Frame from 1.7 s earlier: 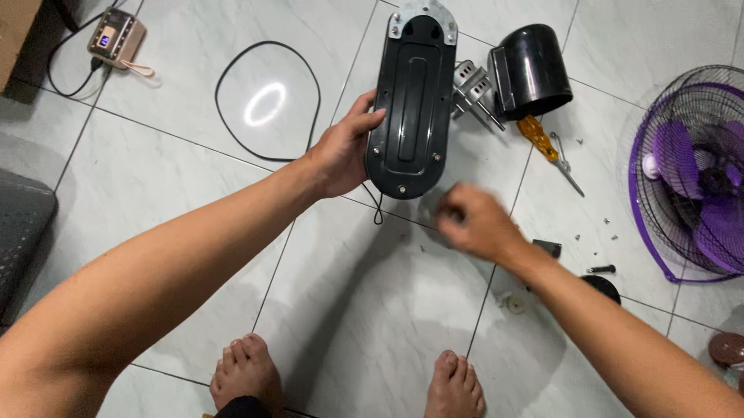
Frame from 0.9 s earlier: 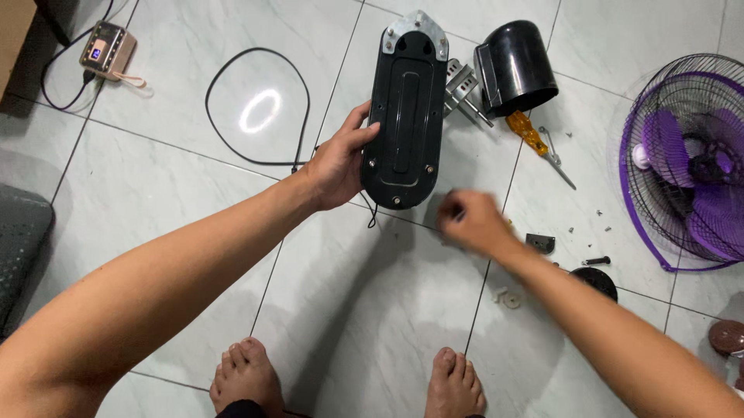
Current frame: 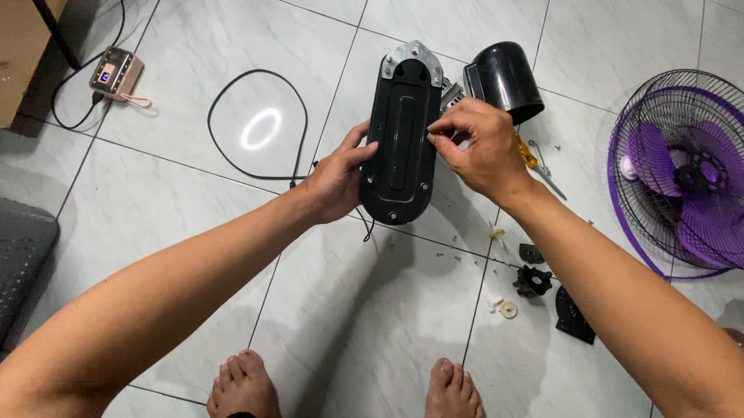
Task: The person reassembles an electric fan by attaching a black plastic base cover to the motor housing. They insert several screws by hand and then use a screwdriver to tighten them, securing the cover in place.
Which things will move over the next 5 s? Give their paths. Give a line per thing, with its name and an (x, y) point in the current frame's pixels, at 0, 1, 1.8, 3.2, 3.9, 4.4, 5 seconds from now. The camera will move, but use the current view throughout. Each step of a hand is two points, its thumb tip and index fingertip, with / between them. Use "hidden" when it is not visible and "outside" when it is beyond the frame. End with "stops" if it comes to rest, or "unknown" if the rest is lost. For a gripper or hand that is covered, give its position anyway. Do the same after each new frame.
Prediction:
black oval fan base with cover: (402, 136) (403, 135) (404, 135) (397, 134) (398, 133) (401, 150) (409, 152)
small silver screw: hidden hidden hidden hidden hidden (441, 111) (384, 129)
left hand: (372, 143)/(378, 120) (374, 143)/(379, 120) (374, 142)/(383, 120) (369, 143)/(377, 121) (370, 139)/(380, 118) (378, 147)/(380, 135) (391, 150)/(393, 138)
right hand: (432, 135)/(432, 130) (428, 134)/(433, 131) (432, 133)/(430, 127) (397, 255)/(390, 249) (432, 206)/(423, 200) (456, 118)/(439, 114) (398, 134)/(384, 124)

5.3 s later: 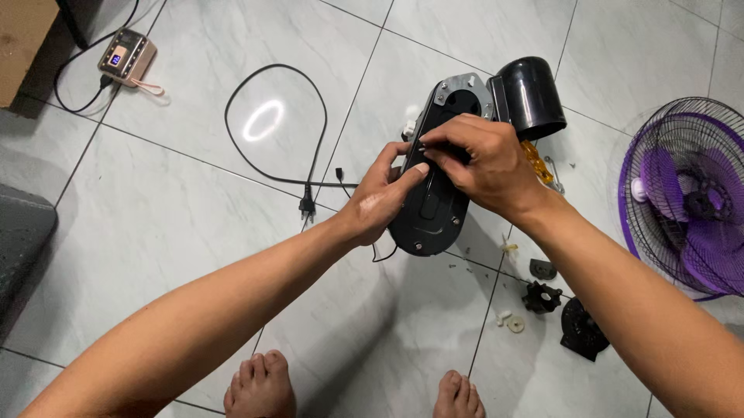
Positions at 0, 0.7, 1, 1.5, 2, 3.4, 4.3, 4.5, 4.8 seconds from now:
black oval fan base with cover: (439, 168) (441, 170) (443, 170) (441, 171) (442, 170) (426, 174) (420, 175) stops
small silver screw: (421, 146) (422, 154) (425, 152) (419, 154) (421, 156) (401, 165) (392, 169) stops
left hand: (423, 166)/(420, 151) (425, 171)/(422, 152) (426, 170)/(422, 152) (425, 175)/(424, 156) (428, 173)/(424, 152) (423, 180)/(407, 144) (417, 184)/(397, 148) stops
right hand: (429, 152)/(425, 140) (428, 157)/(427, 148) (431, 156)/(426, 146) (423, 157)/(430, 150) (424, 161)/(426, 154) (460, 151)/(462, 145) (536, 175)/(540, 165) (534, 176)/(542, 165) (551, 170)/(560, 160)

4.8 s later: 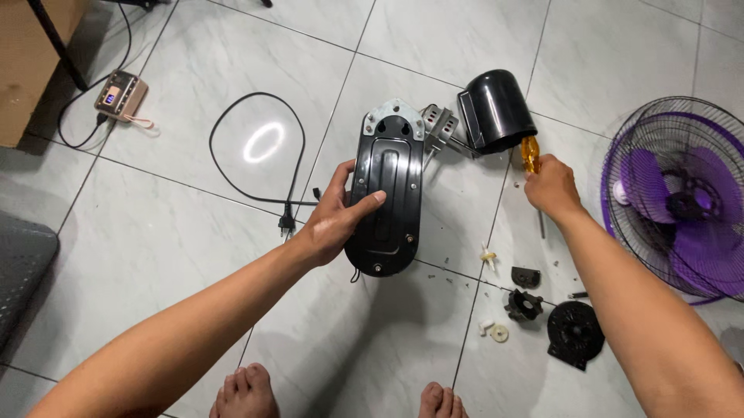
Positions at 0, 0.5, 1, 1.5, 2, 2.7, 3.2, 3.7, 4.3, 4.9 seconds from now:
black oval fan base with cover: (387, 189) (389, 184) (395, 181) (403, 180) (402, 180) (403, 178) stops
orange-handled screwdriver: (534, 176) (568, 168) (539, 120) (453, 105) (429, 113) (389, 139) (381, 141) (391, 143) (402, 143) (421, 140)
small silver screw: (414, 187) (419, 179) (423, 176) (430, 176) (429, 177) (431, 173) (430, 169) stops
small silver screw: (360, 181) (363, 173) (369, 170) (380, 169) (378, 168) (380, 167) (380, 163) stops
left hand: (381, 196)/(368, 165) (383, 191)/(369, 160) (389, 186)/(375, 149) (386, 185)/(383, 142) (385, 185)/(385, 141) (386, 182)/(384, 143) (387, 179)/(387, 135) (387, 179)/(386, 133) (387, 177)/(383, 135) (383, 176)/(377, 133)
right hand: (528, 175)/(537, 164) (572, 155)/(567, 154) (553, 114)/(604, 86) (452, 131)/(536, 79) (425, 142)/(501, 83) (418, 144)/(429, 110) (415, 137)/(413, 119) (414, 139)/(415, 117) (436, 140)/(430, 119) (436, 149)/(436, 131)

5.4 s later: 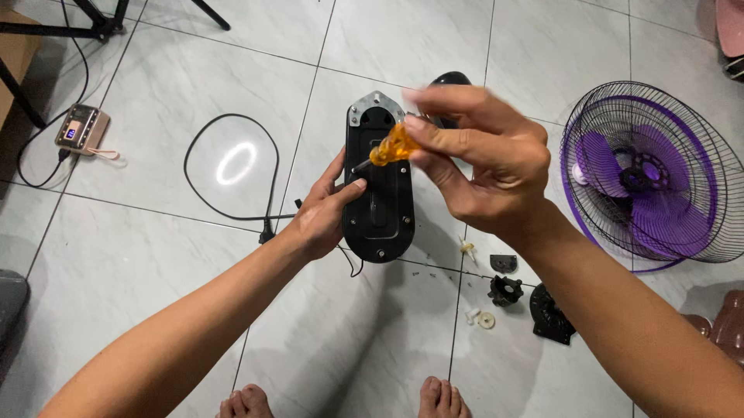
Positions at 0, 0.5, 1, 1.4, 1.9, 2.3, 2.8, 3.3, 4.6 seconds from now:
orange-handled screwdriver: (392, 147) (391, 151) (389, 156) (387, 160) (385, 143) (393, 147) (489, 121) (476, 128) (448, 139)
right hand: (408, 152)/(408, 133) (406, 155)/(405, 130) (400, 164)/(400, 143) (404, 164)/(400, 145) (372, 181)/(393, 114) (376, 168)/(397, 116) (451, 138)/(546, 97) (441, 145)/(516, 104) (468, 136)/(479, 123)

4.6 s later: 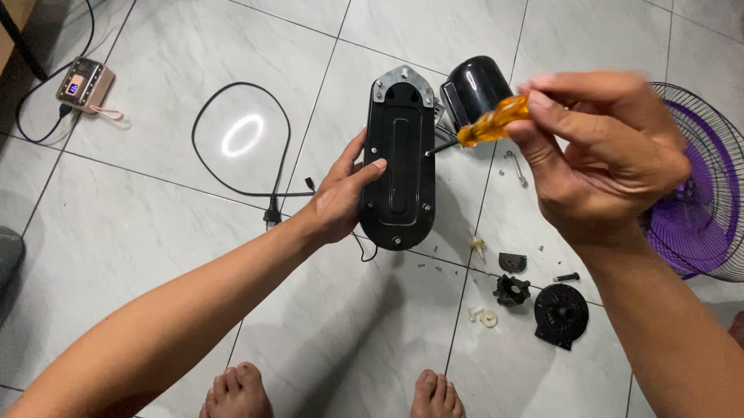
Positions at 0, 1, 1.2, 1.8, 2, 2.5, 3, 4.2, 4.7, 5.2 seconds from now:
orange-handled screwdriver: (488, 125) (487, 128) (487, 130) (490, 126) (489, 124) (487, 127) (495, 116) (455, 156) (450, 157) (431, 164)
right hand: (511, 123)/(525, 110) (506, 133)/(516, 108) (497, 132)/(511, 110) (507, 126)/(523, 106) (511, 117)/(525, 103) (509, 126)/(515, 106) (489, 134)/(528, 82) (434, 172)/(495, 109) (427, 173)/(488, 122) (428, 181)/(463, 123)

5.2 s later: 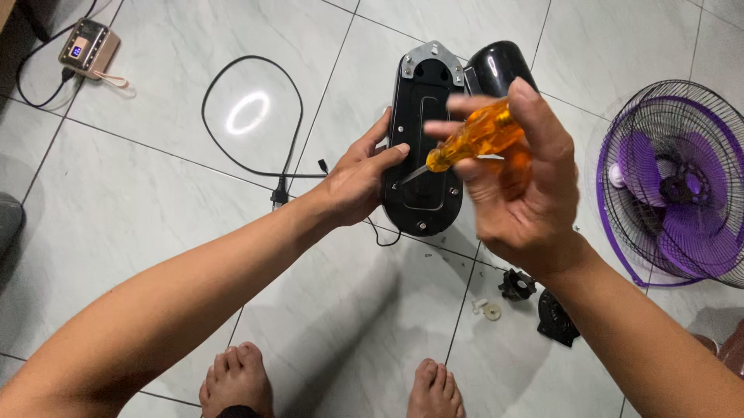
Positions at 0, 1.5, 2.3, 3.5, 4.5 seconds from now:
orange-handled screwdriver: (464, 145) (450, 185) (481, 174) (475, 171) (472, 173)
small silver screw: (401, 129) (396, 129) (398, 124) (395, 115) (396, 115)
left hand: (404, 149)/(398, 104) (400, 149)/(390, 103) (401, 146)/(394, 104) (402, 133)/(396, 94) (404, 131)/(407, 91)
right hand: (455, 164)/(509, 99) (470, 204)/(482, 185) (508, 174)/(519, 153) (500, 163)/(501, 148) (480, 164)/(497, 154)

